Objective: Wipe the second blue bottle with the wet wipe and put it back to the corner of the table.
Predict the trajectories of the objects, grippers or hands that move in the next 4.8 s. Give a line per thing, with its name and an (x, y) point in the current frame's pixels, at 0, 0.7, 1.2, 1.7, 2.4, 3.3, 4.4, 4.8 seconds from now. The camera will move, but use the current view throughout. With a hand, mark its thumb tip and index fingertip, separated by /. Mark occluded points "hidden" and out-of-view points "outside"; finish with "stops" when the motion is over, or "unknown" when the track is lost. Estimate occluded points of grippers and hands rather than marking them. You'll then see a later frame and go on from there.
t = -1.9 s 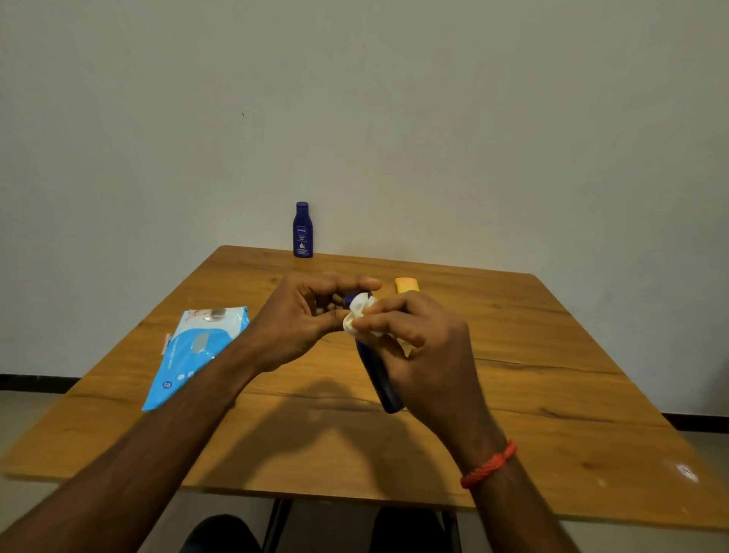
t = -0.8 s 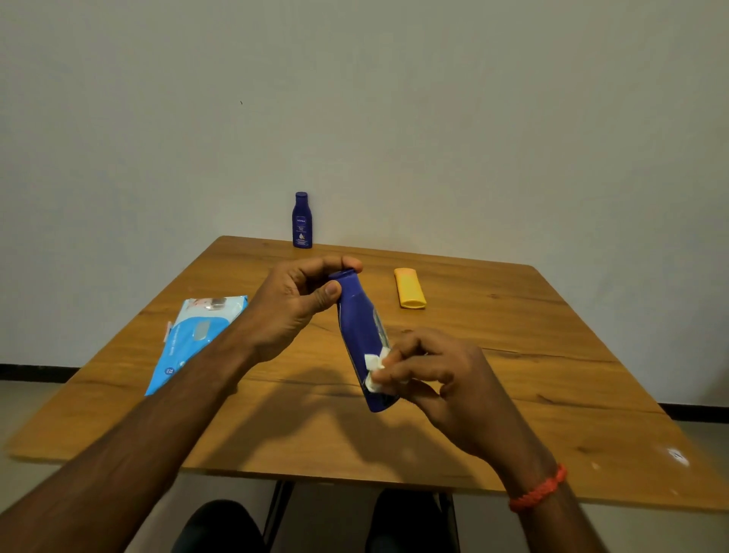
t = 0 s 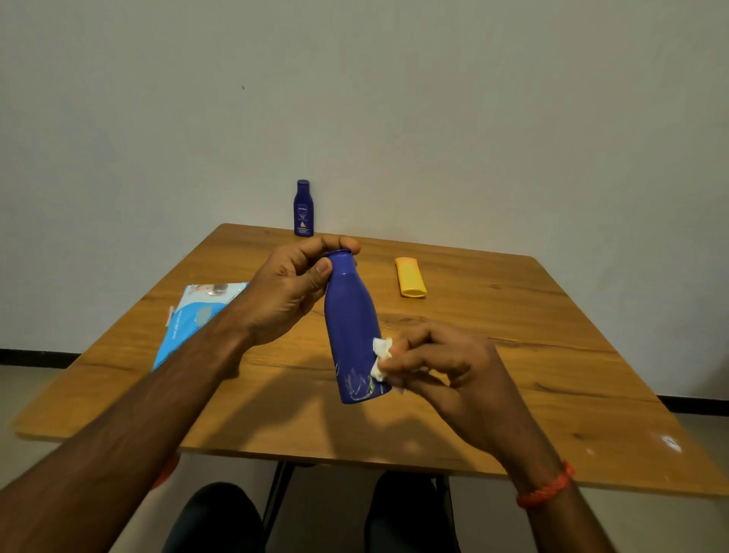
plain blue lotion bottle: (353, 328) (373, 340) (344, 330) (368, 344) (346, 363) (332, 381) (322, 369) (327, 379)
crumpled white wet wipe: (382, 358) (371, 278) (352, 379) (371, 304) (356, 364) (328, 416) (312, 408) (327, 376)
left hand: (334, 256)/(352, 246) (358, 266)/(370, 263) (348, 261)/(349, 262) (370, 275)/(358, 274) (369, 287)/(346, 303) (355, 283)/(348, 313) (349, 263)/(347, 311) (321, 248)/(353, 318)
right hand: (393, 374)/(379, 358) (377, 280)/(376, 254) (360, 398)/(353, 383) (381, 305)/(383, 285) (359, 379)/(357, 363) (335, 432)/(328, 414) (317, 421)/(313, 404) (335, 374)/(330, 354)

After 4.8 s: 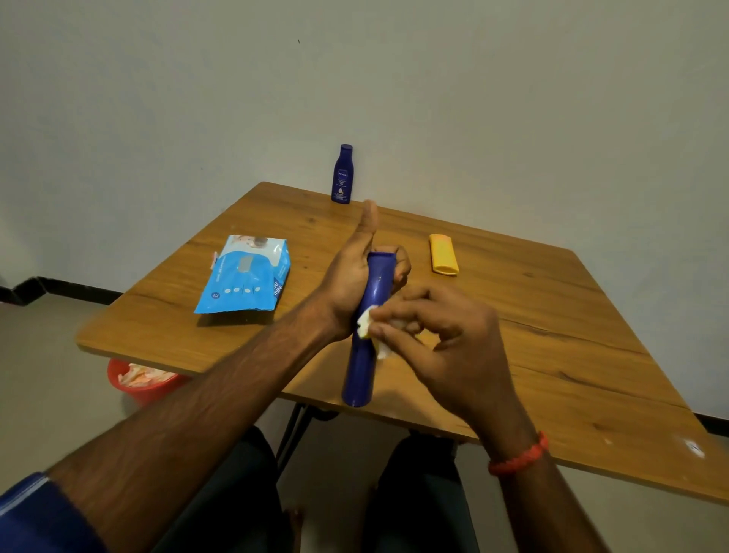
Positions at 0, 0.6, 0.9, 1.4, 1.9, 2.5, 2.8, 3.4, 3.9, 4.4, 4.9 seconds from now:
plain blue lotion bottle: (368, 331) (360, 331) (372, 331) (376, 327) (370, 320) (370, 312) (369, 306) (394, 303) (398, 287) (406, 292) (400, 291)
crumpled white wet wipe: (370, 326) (372, 374) (413, 300) (375, 303) (372, 388) (417, 358) (432, 336) (450, 271) (467, 258) (467, 246) (381, 297)
left hand: (376, 204)/(399, 276) (337, 201)/(390, 274) (387, 217)/(396, 262) (385, 223)/(390, 257) (363, 237)/(369, 255) (352, 224)/(360, 246) (330, 220)/(352, 256) (362, 266)/(379, 311) (357, 255)/(379, 301) (367, 259)/(395, 334) (365, 262)/(404, 335)
right hand: (378, 325)/(376, 306) (386, 370)/(375, 356) (431, 309)/(418, 276) (376, 306)/(386, 299) (381, 383)/(370, 365) (420, 354)/(419, 341) (425, 351)/(435, 322) (457, 281)/(463, 261) (471, 273)/(483, 249) (478, 249)/(480, 235) (393, 311)/(384, 296)

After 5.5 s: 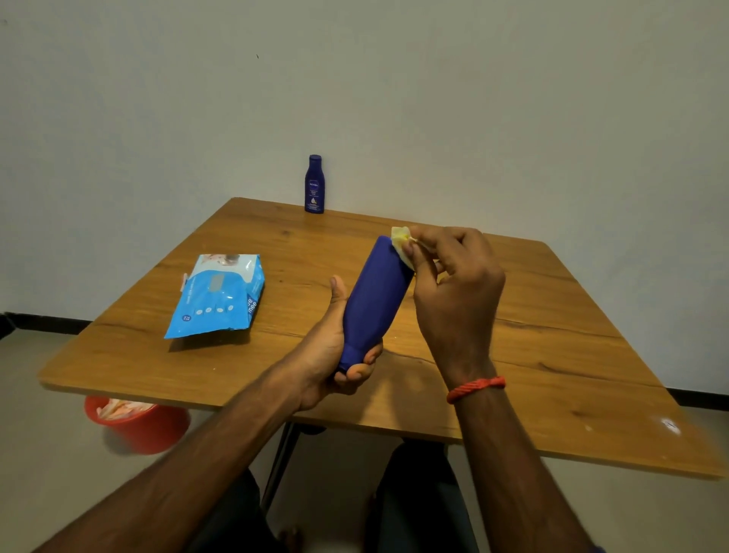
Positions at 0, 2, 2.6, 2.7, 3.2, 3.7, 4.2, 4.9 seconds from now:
plain blue lotion bottle: (374, 302) (361, 299) (386, 254) (382, 242) (354, 209) (336, 192) hidden hidden
crumpled white wet wipe: (402, 243) (361, 325) (418, 277) (413, 284) (396, 226) (376, 238) hidden hidden
left hand: (345, 277)/(377, 355) (351, 289)/(368, 324) (375, 262)/(369, 254) (368, 245)/(361, 237) (343, 189)/(333, 174) (332, 177)/(335, 156) unknown
right hand: (412, 243)/(420, 228) (371, 338)/(359, 317) (421, 281)/(422, 266) (417, 287)/(416, 272) (400, 231)/(398, 218) (383, 243)/(377, 235) unknown

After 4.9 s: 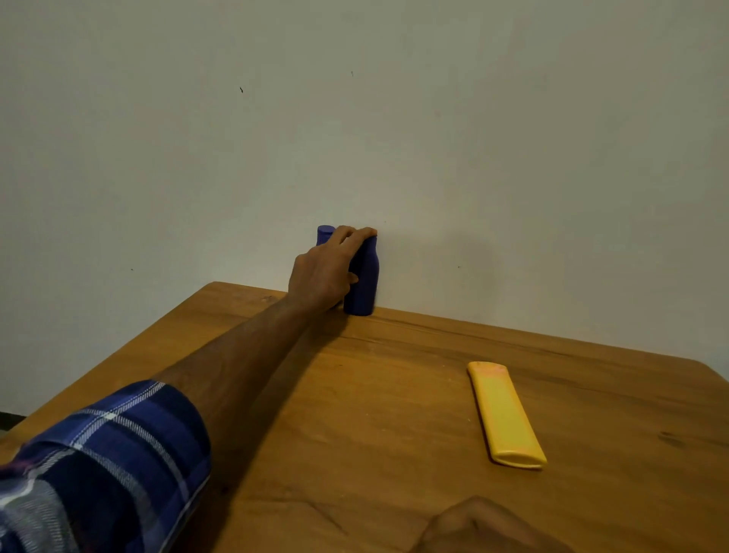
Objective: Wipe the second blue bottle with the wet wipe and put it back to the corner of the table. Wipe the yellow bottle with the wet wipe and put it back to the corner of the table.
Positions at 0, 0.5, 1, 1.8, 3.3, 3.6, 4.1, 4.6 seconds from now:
yellow lotion bottle: (506, 414) (506, 414) (506, 414) (530, 435) hidden hidden hidden hidden

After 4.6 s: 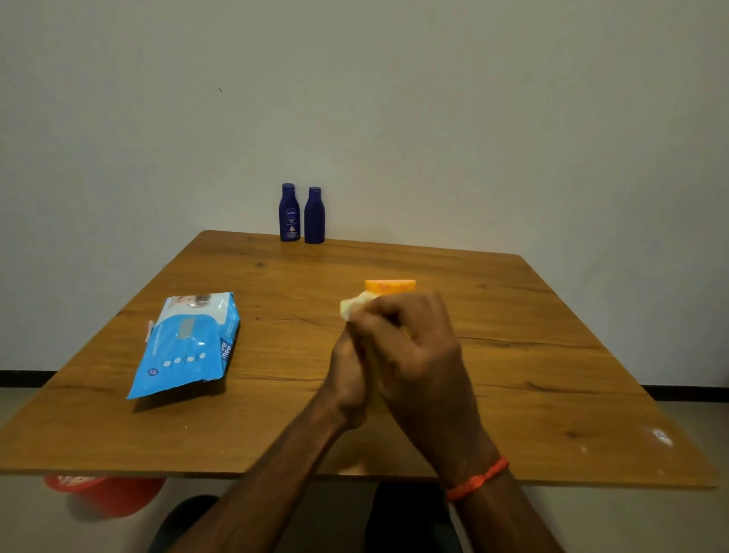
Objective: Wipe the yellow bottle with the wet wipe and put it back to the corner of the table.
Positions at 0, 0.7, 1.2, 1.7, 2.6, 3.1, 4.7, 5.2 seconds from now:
crumpled white wet wipe: (355, 304) (403, 296) (382, 305) (465, 303) (405, 331) (416, 321) hidden hidden
yellow lotion bottle: (388, 331) (382, 350) (372, 356) (371, 351) (389, 351) (396, 348) hidden hidden
left hand: (361, 302)/(405, 321) (372, 313)/(416, 325) (370, 315)/(407, 328) (363, 325)/(402, 334) (390, 338)/(403, 358) (403, 357)/(410, 340) unknown
right hand: (365, 328)/(364, 306) (425, 306)/(414, 291) (403, 324)/(389, 302) (482, 296)/(469, 263) (410, 342)/(402, 310) (422, 318)/(420, 300) unknown

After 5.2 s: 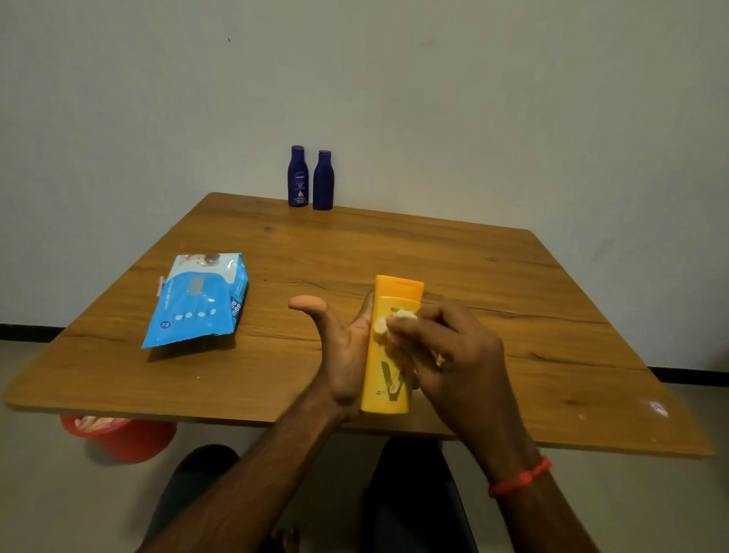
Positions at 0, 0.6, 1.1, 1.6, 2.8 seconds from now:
crumpled white wet wipe: hidden (357, 416) (347, 374) (397, 258) (398, 348)
yellow lotion bottle: hidden (370, 332) (370, 318) (381, 332) (356, 323)

